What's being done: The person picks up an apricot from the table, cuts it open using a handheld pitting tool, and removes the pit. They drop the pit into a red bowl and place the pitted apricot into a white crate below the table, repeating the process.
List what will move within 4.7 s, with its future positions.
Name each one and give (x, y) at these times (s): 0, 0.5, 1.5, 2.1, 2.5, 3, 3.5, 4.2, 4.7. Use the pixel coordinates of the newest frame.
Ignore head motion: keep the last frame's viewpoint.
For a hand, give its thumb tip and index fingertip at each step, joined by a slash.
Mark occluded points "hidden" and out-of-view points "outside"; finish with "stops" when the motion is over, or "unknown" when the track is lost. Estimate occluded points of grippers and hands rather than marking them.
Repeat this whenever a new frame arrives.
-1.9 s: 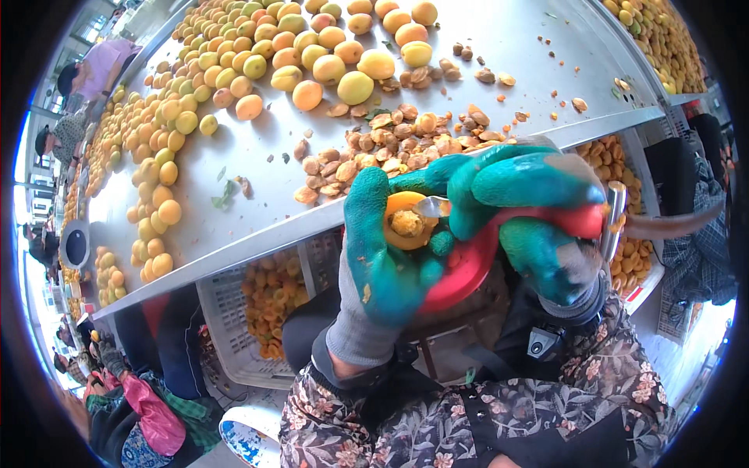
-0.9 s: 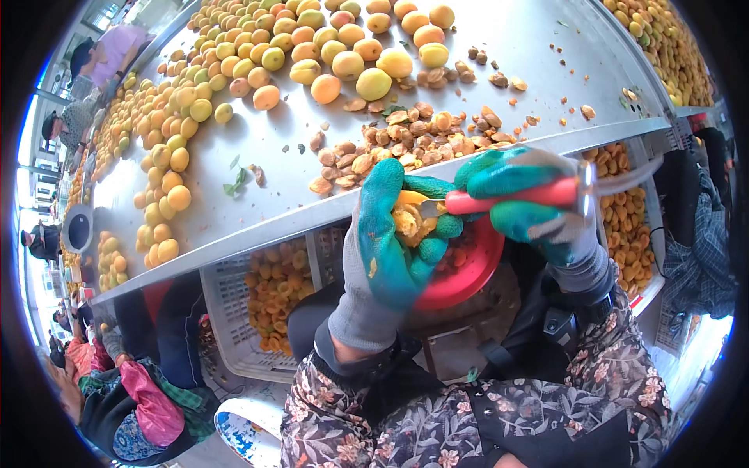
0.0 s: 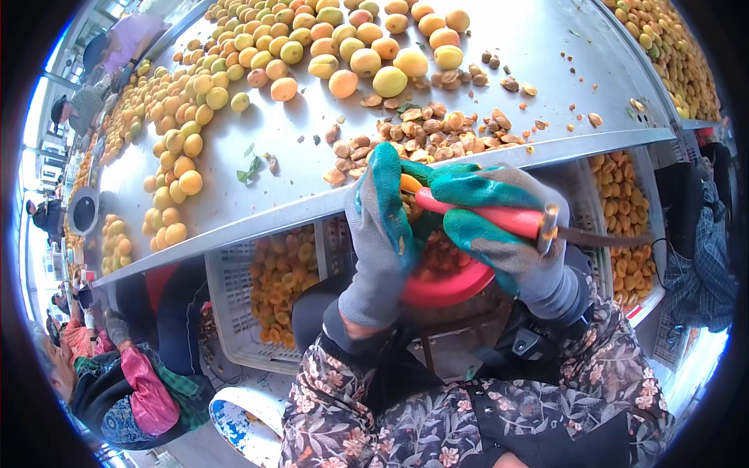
red-handled pitting knife: (515, 221) (492, 230) (489, 165) (520, 202) (553, 157) (591, 165) (556, 157) (488, 197) (485, 203)
apricot half: (410, 193) (385, 186) (365, 180) (417, 186) (281, 218) hidden hidden hidden hidden
orange blushed apricot: (343, 83) (343, 83) (343, 83) (343, 83) (343, 83) (343, 84) (404, 103) (441, 188) (452, 196)
left hand: (439, 198)/(392, 141) (428, 182)/(381, 141) (415, 183)/(350, 129) (413, 165)/(417, 146) (244, 215)/(251, 173) (353, 98)/(324, 66) (397, 131)/(395, 89) (454, 207)/(449, 159) (456, 221)/(445, 165)
right hand: (451, 228)/(449, 185) (441, 224)/(442, 189) (465, 171)/(438, 161) (485, 235)/(471, 207) (513, 171)/(498, 155) (562, 175)/(538, 158) (529, 165)/(512, 152) (469, 216)/(460, 177) (464, 211)/(452, 176)

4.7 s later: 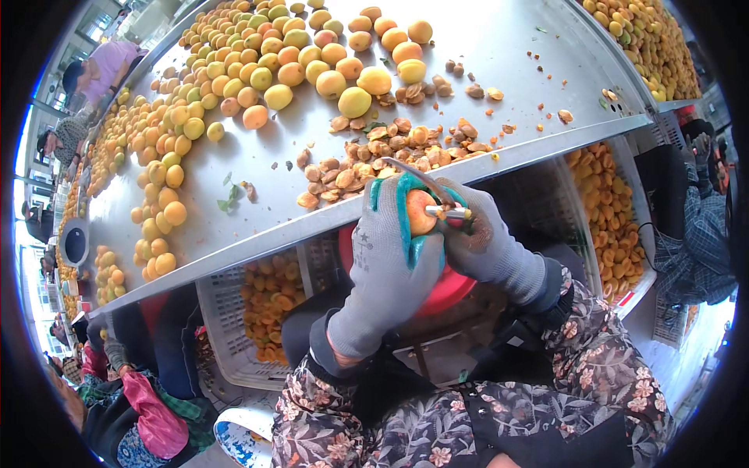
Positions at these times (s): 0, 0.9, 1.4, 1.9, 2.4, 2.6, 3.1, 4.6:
red-handled pitting knife: (454, 215) (488, 221) (486, 224) (472, 223) (471, 228) (473, 221) (475, 220) (483, 227)
orange blushed apricot: (420, 212) (412, 219) (406, 227) (413, 223) (419, 232) (426, 214) (421, 211) (433, 221)
left hand: (426, 235)/(411, 183) (409, 251)/(418, 182) (406, 259)/(419, 204) (409, 240)/(414, 198) (432, 264)/(431, 197) (441, 245)/(422, 190) (434, 250)/(421, 187) (430, 218)/(438, 206)
right hand: (435, 225)/(419, 192) (469, 237)/(469, 217) (473, 236)/(474, 218) (478, 228)/(473, 213) (464, 240)/(452, 221) (464, 231)/(459, 213) (461, 231)/(462, 212) (449, 248)/(434, 182)

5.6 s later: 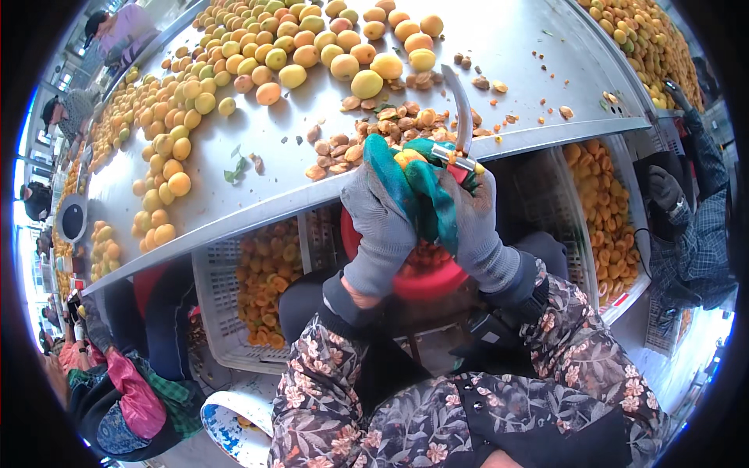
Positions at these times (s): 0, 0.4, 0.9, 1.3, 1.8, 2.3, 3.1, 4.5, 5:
red-handled pitting knife: (459, 166) (484, 141) (369, 177) (553, 121) (520, 166) (489, 159) (471, 164) (543, 137) (479, 148)
orange blushed apricot: (408, 160) (397, 170) (404, 186) (409, 199) (388, 207) (379, 204) (344, 169) (277, 196) hidden
left hand: (407, 155)/(400, 156) (411, 174)/(383, 135) (370, 184)/(410, 181) (424, 219)/(395, 153) (406, 196)/(405, 162) (391, 202)/(376, 153) (361, 165)/(326, 125) (282, 196)/(288, 160) (343, 114)/(318, 80)
right hand: (431, 173)/(429, 148) (465, 147)/(430, 151) (410, 144)/(384, 131) (534, 102)/(481, 60) (480, 176)/(467, 130) (441, 184)/(426, 161) (435, 186)/(414, 155) (523, 141)/(502, 117) (456, 150)/(449, 152)

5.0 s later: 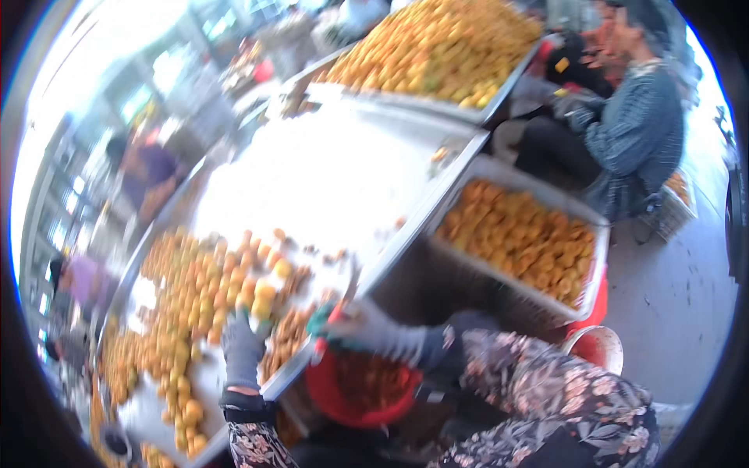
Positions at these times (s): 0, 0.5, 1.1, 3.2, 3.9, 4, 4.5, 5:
red-handled pitting knife: (336, 316) (334, 307) (324, 337) (343, 331) (341, 344) (340, 344) (349, 334) (341, 336)
yellow-green apricot: (260, 309) (264, 289) (259, 369) (254, 364) (262, 363) (261, 362) (271, 366) (269, 370)
left hand: (268, 324)/(241, 308) (272, 313)/(260, 298) (296, 367)/(274, 341) (286, 370)/(272, 336) (290, 367)/(277, 336) (289, 366)/(276, 335) (297, 369)/(278, 338) (288, 372)/(280, 337)
right hand: (316, 331)/(320, 330) (314, 316)/(309, 308) (322, 349)/(307, 323) (336, 346)/(327, 335) (340, 354)/(331, 343) (336, 352)/(331, 343) (339, 343)/(329, 333) (326, 342)/(316, 329)

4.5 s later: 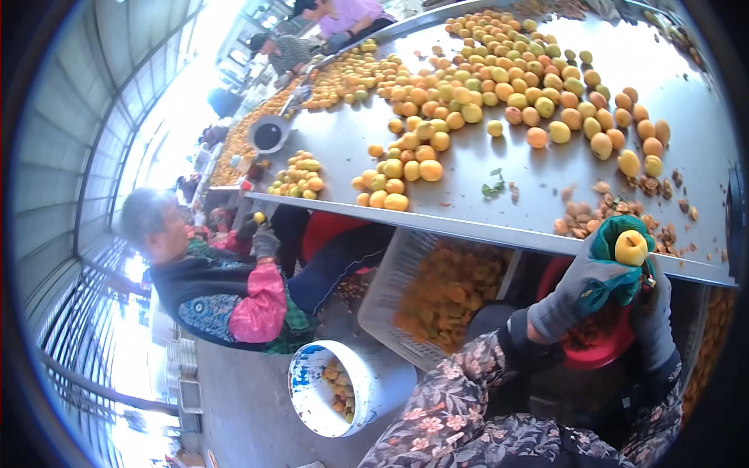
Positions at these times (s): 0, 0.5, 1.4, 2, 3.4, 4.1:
red-handled pitting knife: (647, 278) (640, 273) (640, 268) (645, 271) (635, 299) (660, 250)
yellow-green apricot: (631, 248) (629, 249) (628, 244) (636, 244) (630, 277) (604, 228)
left hand: (630, 271)/(632, 223) (628, 266)/(632, 224) (635, 265)/(639, 223) (641, 258)/(641, 222) (639, 294)/(634, 239) (584, 192)/(614, 199)
right hand: (634, 275)/(635, 258) (626, 261)/(630, 242) (631, 263)/(637, 236) (636, 263)/(645, 239) (627, 293)/(637, 247) (663, 224)/(632, 214)

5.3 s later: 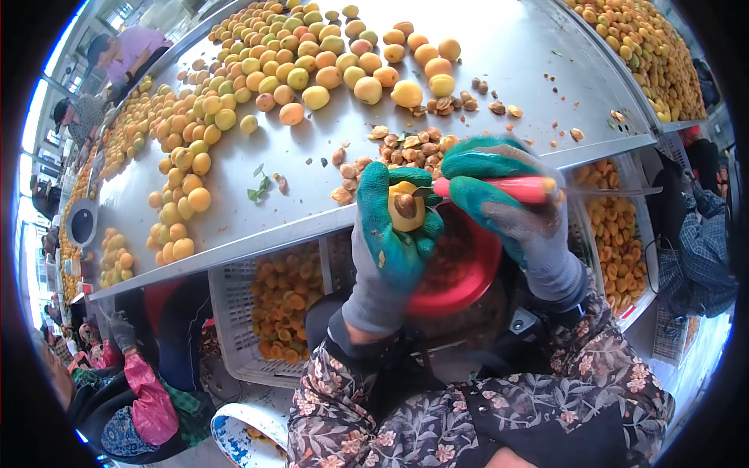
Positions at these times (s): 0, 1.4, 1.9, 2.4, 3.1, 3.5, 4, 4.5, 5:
red-handled pitting knife: (521, 190) (480, 187) (500, 168) (512, 170) (469, 172) (521, 139) (474, 157) (496, 153) (564, 374)
yellow-green apricot: (405, 207) hidden hidden (388, 166) (387, 162) (323, 203) hidden hidden hidden
yellow-orange apricot: (367, 90) (367, 90) (367, 90) (367, 90) (367, 90) (367, 90) (386, 110) (403, 130) (402, 161)
left hand: (428, 202)/(399, 165) (384, 153)/(395, 151) (409, 168)/(401, 139) (384, 145)/(395, 133) (382, 144)/(388, 134) (307, 185)/(332, 180) (380, 117)/(380, 84) (404, 145)/(401, 115) (429, 163)/(393, 126)
right hand: (473, 203)/(459, 164) (443, 187)/(433, 171) (463, 173)/(445, 162) (467, 160)/(443, 142) (425, 171)/(422, 142) (496, 120)/(473, 113) (457, 157)/(454, 142) (474, 159)/(469, 149) (537, 328)/(559, 293)

